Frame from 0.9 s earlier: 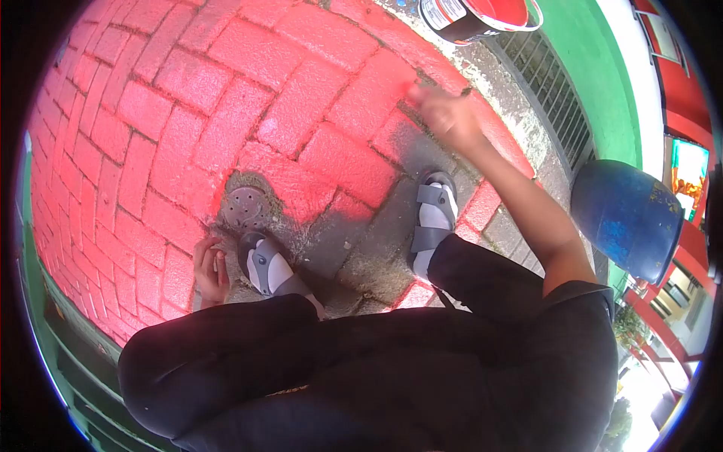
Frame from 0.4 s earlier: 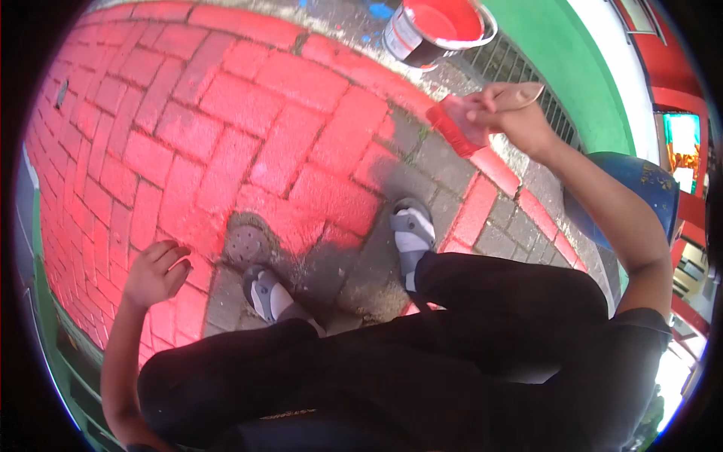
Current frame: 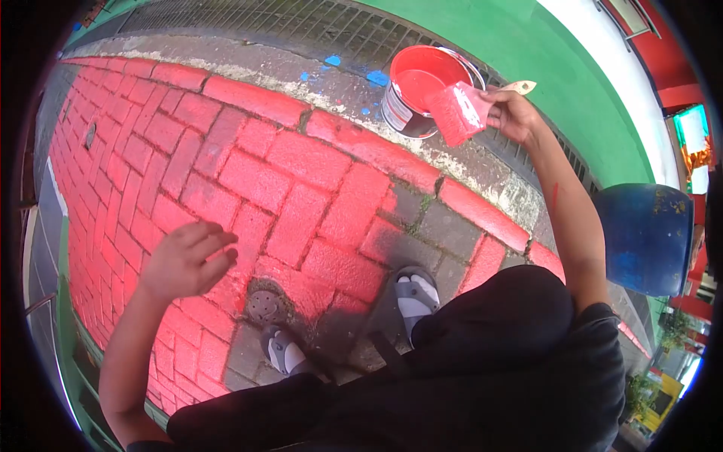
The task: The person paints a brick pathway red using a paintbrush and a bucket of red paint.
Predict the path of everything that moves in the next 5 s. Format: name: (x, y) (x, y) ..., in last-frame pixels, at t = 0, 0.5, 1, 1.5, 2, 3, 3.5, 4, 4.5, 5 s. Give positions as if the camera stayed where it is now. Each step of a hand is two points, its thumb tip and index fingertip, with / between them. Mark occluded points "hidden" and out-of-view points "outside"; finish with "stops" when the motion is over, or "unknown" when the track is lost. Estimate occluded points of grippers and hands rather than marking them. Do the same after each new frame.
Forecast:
wide paintbrush with wooden handle: (472, 108) (442, 73) (515, 88) hidden outside (224, 414) (245, 405) (256, 408) (243, 409) (247, 415)
bucket of red paint: (424, 90) (406, 97) (432, 126) outside (217, 419) (225, 415) (236, 414) stops
left hand: (224, 262)/(227, 256) (241, 296)/(247, 286) outside outside unknown
right hand: (483, 91)/(480, 84) (454, 56)/(444, 54) (532, 62)/(517, 62) unknown

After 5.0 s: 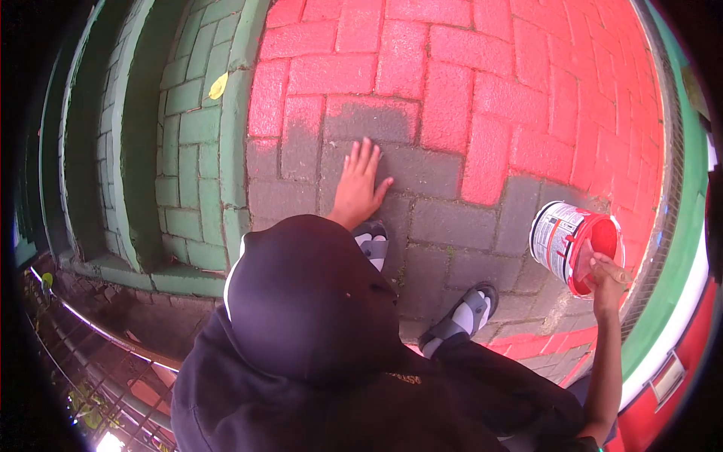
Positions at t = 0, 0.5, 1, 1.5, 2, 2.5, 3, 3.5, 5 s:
wide paintbrush with wooden handle: (592, 264) (595, 260) (608, 266) (615, 220) (301, 136) (285, 166) (274, 103) (241, 158) (235, 182)
left hand: (390, 182)/(379, 151) (394, 217)/(402, 197) (389, 221)/(397, 195) (281, 218)/(235, 201) (276, 249)/(225, 230) unknown
right hand: (594, 261)/(595, 256) (596, 256)/(596, 251) (614, 270)/(614, 261) (635, 224)/(631, 207) (303, 124)/(304, 118) (292, 169)/(278, 167) (276, 113)/(278, 115) (245, 171)/(245, 169) (228, 178)/(239, 181)

